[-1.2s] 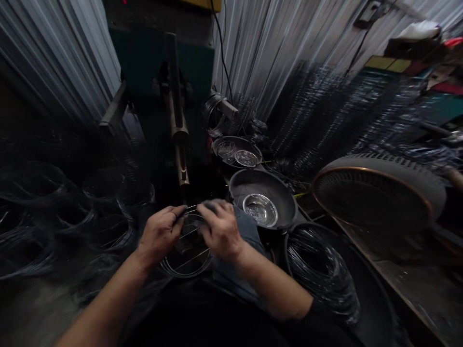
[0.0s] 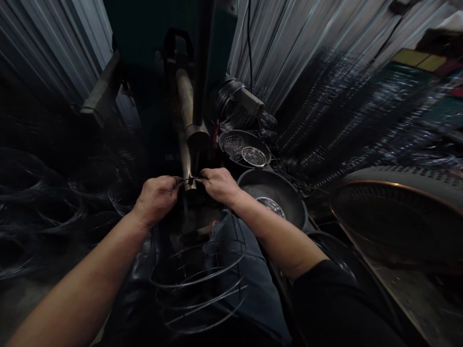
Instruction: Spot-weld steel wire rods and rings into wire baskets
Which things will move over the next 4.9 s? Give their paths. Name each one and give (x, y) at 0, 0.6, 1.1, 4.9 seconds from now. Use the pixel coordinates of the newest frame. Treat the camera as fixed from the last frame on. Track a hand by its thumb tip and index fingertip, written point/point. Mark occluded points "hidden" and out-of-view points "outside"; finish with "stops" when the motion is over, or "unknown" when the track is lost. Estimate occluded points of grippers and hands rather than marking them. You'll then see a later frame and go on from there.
steel wire basket frame: (197, 258) (199, 254) (201, 253) (197, 225)
left hand: (181, 183)/(185, 182) (184, 181)/(186, 179) (184, 181)/(186, 181) (178, 227)/(175, 226)
right hand: (198, 180)/(198, 181) (201, 179)/(198, 179) (201, 178)/(196, 178) (276, 227)/(276, 225)

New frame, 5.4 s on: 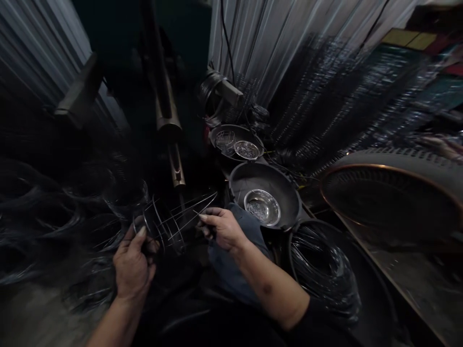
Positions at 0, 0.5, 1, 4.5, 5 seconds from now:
steel wire basket frame: (168, 225) (164, 215) (158, 199) (149, 247) (124, 273)
short steel wire pin: (197, 213) (184, 198) (178, 178) hidden hidden
left hand: (148, 227)/(144, 221) (145, 217)/(144, 212) (142, 197)/(141, 202) (117, 249)/(131, 249) (74, 278)/(109, 259)
right hand: (202, 216)/(203, 218) (185, 200)/(189, 203) (179, 181)/(184, 184) unknown

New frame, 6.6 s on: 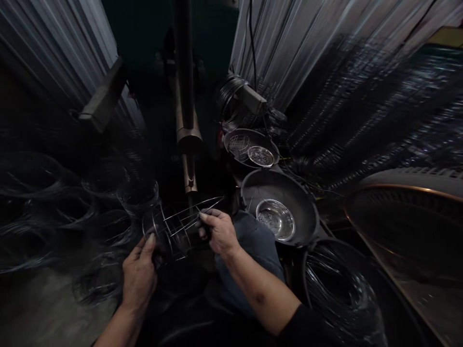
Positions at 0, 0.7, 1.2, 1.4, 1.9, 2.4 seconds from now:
steel wire basket frame: (176, 229) (180, 234) (176, 215) (176, 210) (171, 205) (171, 208)
short steel wire pin: (198, 210) (201, 227) (193, 202) (192, 194) (191, 184) (189, 192)
left hand: (152, 235)/(154, 235) (188, 237)/(188, 223) (181, 214)/(183, 200) (181, 205)/(183, 192) (182, 195)/(182, 189) (183, 191)/(182, 186)
right hand: (200, 213)/(201, 215) (200, 230)/(202, 235) (192, 207)/(195, 208) (192, 198)/(194, 199) (191, 187)/(195, 190) (188, 196)/(189, 194)

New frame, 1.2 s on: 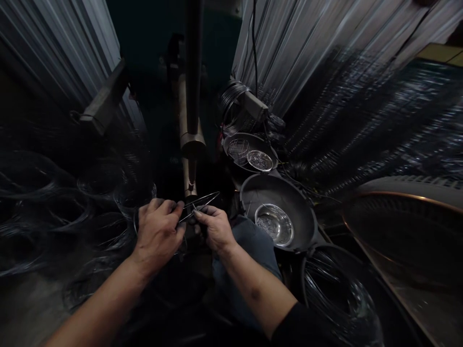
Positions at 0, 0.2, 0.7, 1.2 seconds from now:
steel wire basket frame: (177, 220) (177, 214) (172, 210) (172, 212)
short steel wire pin: (195, 207) (194, 198) (193, 189) (190, 196)
left hand: (182, 218)/(184, 204) (182, 209)/(184, 196) (183, 199)/(183, 193) (185, 195)/(183, 190)
right hand: (194, 212)/(196, 212) (194, 203)/(195, 203) (193, 191)/(196, 194) (190, 200)/(191, 199)

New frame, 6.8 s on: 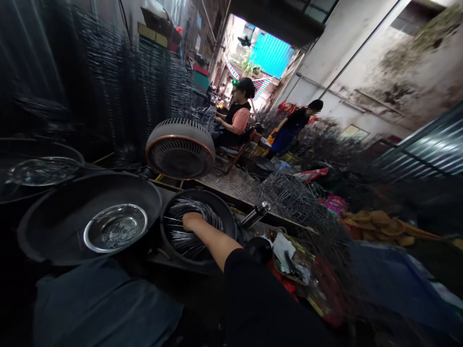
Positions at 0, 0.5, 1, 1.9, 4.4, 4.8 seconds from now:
right hand: (184, 227)/(184, 226) (195, 213)/(201, 213) (143, 254)/(155, 241) outside unknown

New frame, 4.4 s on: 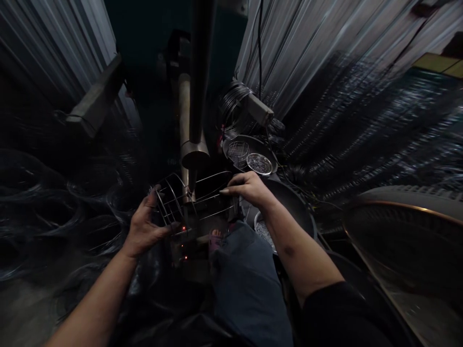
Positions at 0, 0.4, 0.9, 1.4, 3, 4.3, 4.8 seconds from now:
steel wire basket frame: (181, 204) (179, 201) (178, 198) (180, 198) (182, 281) (177, 254) (188, 228)
right hand: (222, 190)/(228, 192) (216, 187)/(222, 188) (215, 185)/(221, 186) (216, 183)/(220, 184) (196, 289)/(197, 283) (200, 219)/(203, 218) (211, 194)/(216, 201)

